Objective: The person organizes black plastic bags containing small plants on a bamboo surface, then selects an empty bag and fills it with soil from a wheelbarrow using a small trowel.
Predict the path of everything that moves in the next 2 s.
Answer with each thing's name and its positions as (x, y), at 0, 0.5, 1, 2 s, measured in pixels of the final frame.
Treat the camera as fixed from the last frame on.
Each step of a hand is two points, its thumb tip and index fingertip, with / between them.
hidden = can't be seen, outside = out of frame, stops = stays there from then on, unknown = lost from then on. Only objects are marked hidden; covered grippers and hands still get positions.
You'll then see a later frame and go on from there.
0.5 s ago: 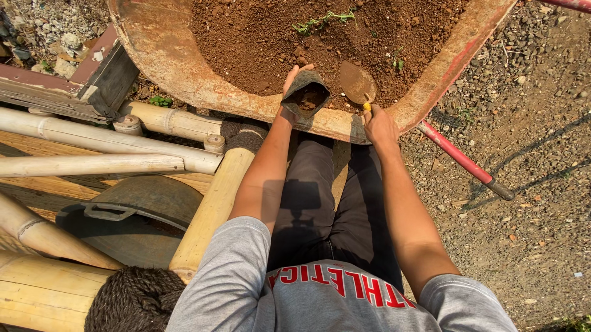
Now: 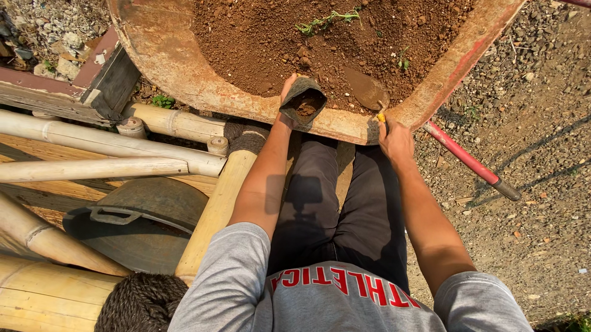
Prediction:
black plastic planting bag: (304, 102) (303, 104) (305, 91) (304, 55)
small trowel with yellow handle: (372, 98) (328, 88) (358, 103) (368, 99)
left hand: (294, 72)/(308, 78) (295, 75)/(307, 80) (295, 64)/(310, 69) (281, 39)/(297, 40)
right hand: (381, 123)/(385, 116) (333, 96)/(334, 94) (364, 116)/(367, 110) (390, 134)/(393, 127)

